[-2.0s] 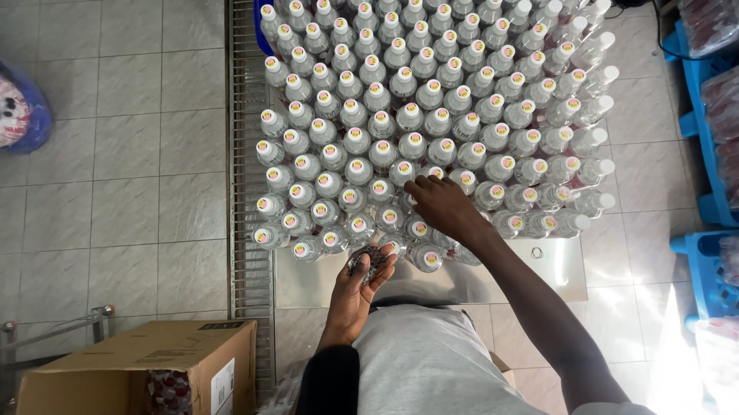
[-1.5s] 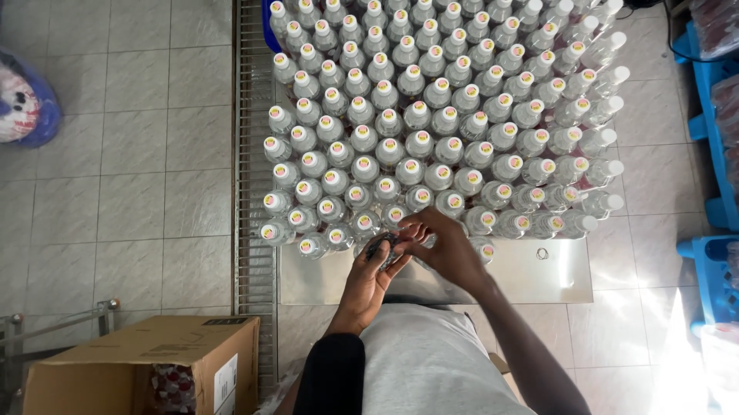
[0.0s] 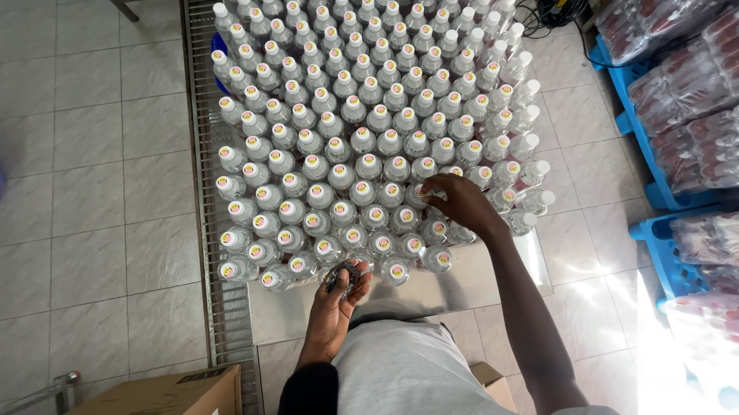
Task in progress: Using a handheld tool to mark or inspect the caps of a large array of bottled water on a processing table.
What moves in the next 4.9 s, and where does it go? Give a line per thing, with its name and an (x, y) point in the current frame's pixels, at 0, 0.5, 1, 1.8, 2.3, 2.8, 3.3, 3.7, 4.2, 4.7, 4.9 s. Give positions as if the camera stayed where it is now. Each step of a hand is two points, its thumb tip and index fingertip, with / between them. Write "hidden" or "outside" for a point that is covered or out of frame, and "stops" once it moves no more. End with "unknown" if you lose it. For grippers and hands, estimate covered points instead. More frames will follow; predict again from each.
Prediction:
bunch of clear plastic cap seals: (341, 278) (345, 278) (348, 275) (381, 270) (386, 271) (387, 268) (391, 269) (396, 267) (393, 262) (371, 258) (358, 258)
clear plastic cap seal: hidden hidden hidden hidden (414, 265) (439, 239) (522, 151) (522, 161) (512, 163) (506, 169) (504, 169)
left hand: (343, 274)/(352, 264) (347, 274)/(356, 263) (349, 272)/(360, 261) (390, 273)/(395, 264) (394, 272)/(397, 263) (401, 267)/(401, 259) (401, 267)/(400, 260) (406, 264)/(404, 257) (403, 259)/(402, 254) (382, 254)/(382, 245) (369, 254)/(371, 245)
right hand: (426, 199)/(421, 193) (419, 200)/(415, 176) (418, 203)/(409, 180) (401, 271)/(400, 257) (417, 267)/(406, 255) (442, 249)/(442, 234) (524, 156)/(518, 142) (524, 165)/(517, 160) (518, 178)/(508, 150) (516, 178)/(493, 168) (508, 179)/(491, 166)

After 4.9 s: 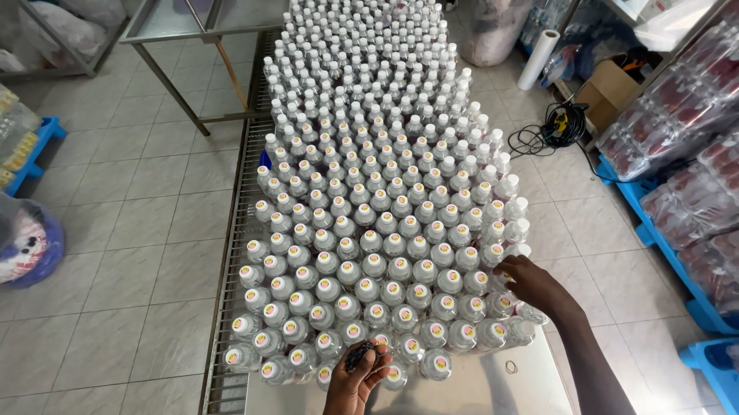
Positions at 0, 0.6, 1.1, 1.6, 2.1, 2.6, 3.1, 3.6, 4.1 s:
bunch of clear plastic cap seals: (359, 355) (352, 359) (361, 357) (371, 365) (375, 365) (377, 365) (372, 363) (356, 366) (358, 367)
clear plastic cap seal: hidden hidden hidden hidden hidden (398, 356) (472, 293) (486, 274) (485, 279)
left hand: (369, 351)/(373, 343) (363, 357)/(369, 349) (375, 359)/(378, 351) (382, 365)/(389, 357) (378, 364)/(391, 356) (387, 366)/(394, 362) (374, 363)/(383, 359) (359, 365)/(367, 358) (365, 365)/(373, 359)
right hand: (508, 286)/(492, 273) (513, 288)/(489, 275) (396, 369)/(393, 336) (380, 376)/(378, 353) (392, 356)/(393, 351) (393, 362)/(397, 349) (473, 295)/(471, 284) (482, 275)/(477, 269) (485, 285)/(483, 283)

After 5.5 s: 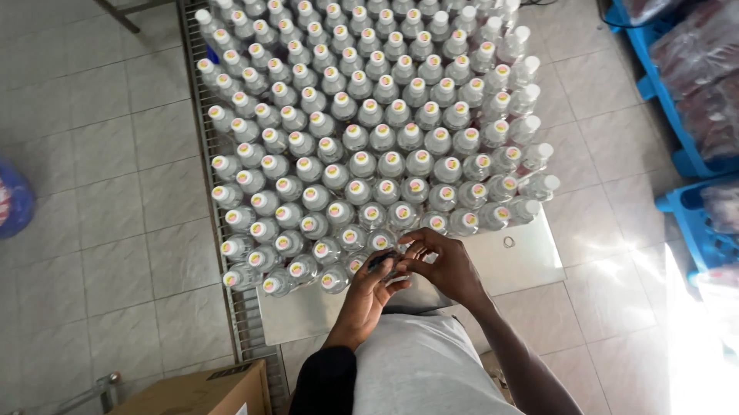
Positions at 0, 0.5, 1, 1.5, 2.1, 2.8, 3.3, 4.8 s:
bunch of clear plastic cap seals: (382, 262) (371, 266) (355, 269) (359, 268) (358, 269) (362, 262) (358, 265) (336, 272)
clear plastic cap seal: (400, 252) (426, 203) (452, 155) (459, 163) (450, 161) hidden hidden hidden
clear plastic cap seal: hidden hidden hidden hidden hidden (380, 253) (407, 233) (433, 154)
left hand: (391, 261)/(395, 252) (375, 267)/(382, 260) (360, 271)/(365, 263) (363, 268)/(368, 261) (362, 270)/(367, 260) (376, 261)/(373, 253) (372, 270)/(370, 259) (350, 273)/(348, 265)
right hand: (401, 267)/(401, 243) (433, 209)/(424, 200) (457, 157)/(444, 150) (458, 170)/(456, 166) (459, 170)/(439, 160) (381, 267)/(377, 245) (410, 240)/(407, 224) (433, 160)/(430, 162)

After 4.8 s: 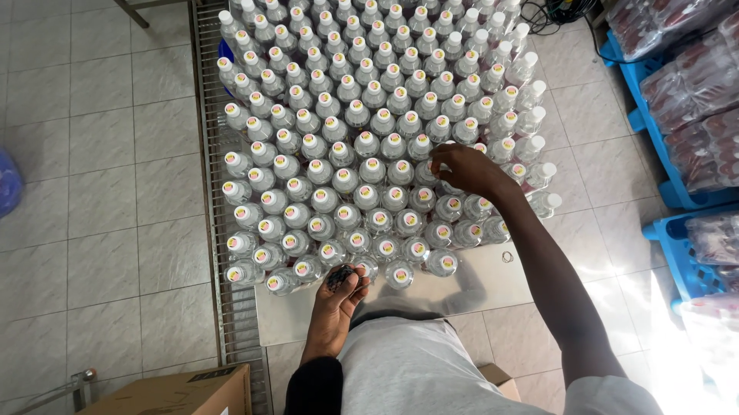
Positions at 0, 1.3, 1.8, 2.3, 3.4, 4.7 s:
bunch of clear plastic cap seals: (339, 276) (340, 276) (338, 277) (339, 276) (339, 275) (354, 269)
left hand: (353, 278)/(351, 269) (352, 277)/(352, 269) (351, 277)/(350, 269) (352, 276)/(351, 269) (351, 276)/(351, 268) (371, 270)/(367, 260)
right hand: (439, 173)/(436, 175) (430, 165)/(437, 166) (431, 172)/(433, 170) (434, 168)/(433, 166) (430, 167)/(432, 164) (369, 270)/(366, 246)

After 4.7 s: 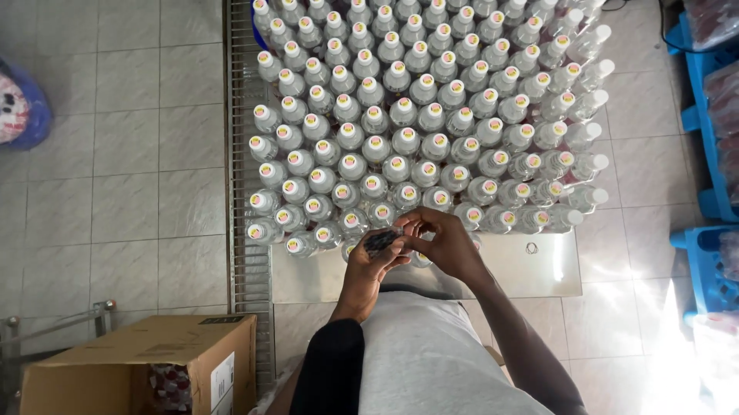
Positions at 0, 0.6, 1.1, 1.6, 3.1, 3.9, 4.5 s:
bunch of clear plastic cap seals: (381, 241) (365, 246) (351, 251) (357, 252) (348, 252) (325, 259) (330, 260)
clear plastic cap seal: (400, 233) (431, 146) (437, 165) (427, 167) hidden hidden hidden
clear plastic cap seal: hidden hidden hidden hidden (380, 242) (395, 144) (404, 162)
left hand: (399, 244)/(395, 233) (378, 249)/(379, 240) (364, 251)/(366, 242) (370, 253)/(370, 242) (362, 249)/(360, 241) (336, 256)/(340, 250) (339, 257)/(343, 251)
right hand: (397, 243)/(397, 219) (435, 156)/(426, 144) (433, 174)/(432, 163) (435, 178)/(421, 161) (369, 259)/(369, 230) (401, 151)/(387, 137) (402, 170)/(401, 166)

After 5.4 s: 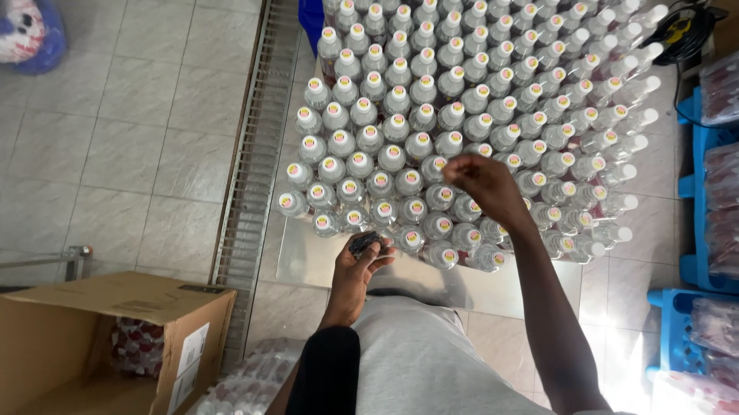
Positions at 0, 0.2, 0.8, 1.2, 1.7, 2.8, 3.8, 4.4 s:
bunch of clear plastic cap seals: (366, 243) (357, 240) (368, 244) (374, 249) (369, 246) (298, 273) (227, 268) (115, 234)
clear plastic cap seal: hidden hidden hidden (398, 244) (418, 201) (413, 172) hidden hidden
left hand: (375, 246)/(377, 236) (368, 242)/(368, 233) (378, 248)/(378, 238) (391, 252)/(388, 244) (383, 249)/(383, 240) (309, 273)/(313, 265) (236, 279)/(240, 267) (116, 236)/(138, 230)
right hand: (444, 185)/(441, 180) (424, 289)/(407, 283) (411, 287)/(404, 263) (391, 260)/(401, 235) (421, 211)/(417, 193) (417, 186)/(407, 158) (234, 285)/(244, 260) (125, 242)/(136, 227)

